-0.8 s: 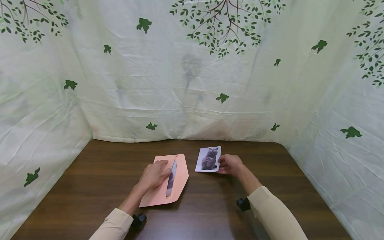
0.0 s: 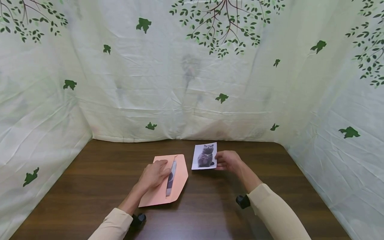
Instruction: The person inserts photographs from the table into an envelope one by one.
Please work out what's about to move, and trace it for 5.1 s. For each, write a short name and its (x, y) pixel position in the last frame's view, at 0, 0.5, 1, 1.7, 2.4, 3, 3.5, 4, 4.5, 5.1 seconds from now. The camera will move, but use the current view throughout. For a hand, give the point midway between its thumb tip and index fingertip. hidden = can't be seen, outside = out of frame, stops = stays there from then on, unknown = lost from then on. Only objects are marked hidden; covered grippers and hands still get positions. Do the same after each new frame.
grey cat photograph: (205, 156) (200, 158) (196, 161) (191, 168) (187, 170) (181, 172) (177, 172) (175, 173) (174, 174) (173, 175)
right hand: (209, 157) (205, 158) (201, 160) (196, 165) (192, 166) (186, 167) (180, 170) (176, 169) (173, 172) (170, 173)

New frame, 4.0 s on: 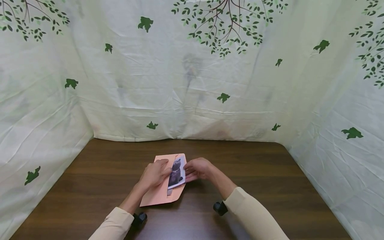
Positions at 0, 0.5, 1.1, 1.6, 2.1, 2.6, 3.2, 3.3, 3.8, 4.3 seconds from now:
right hand: (177, 169) (174, 171) (171, 173) (169, 173) (168, 174) (167, 173) (167, 172) (167, 172) (173, 169) (187, 163)

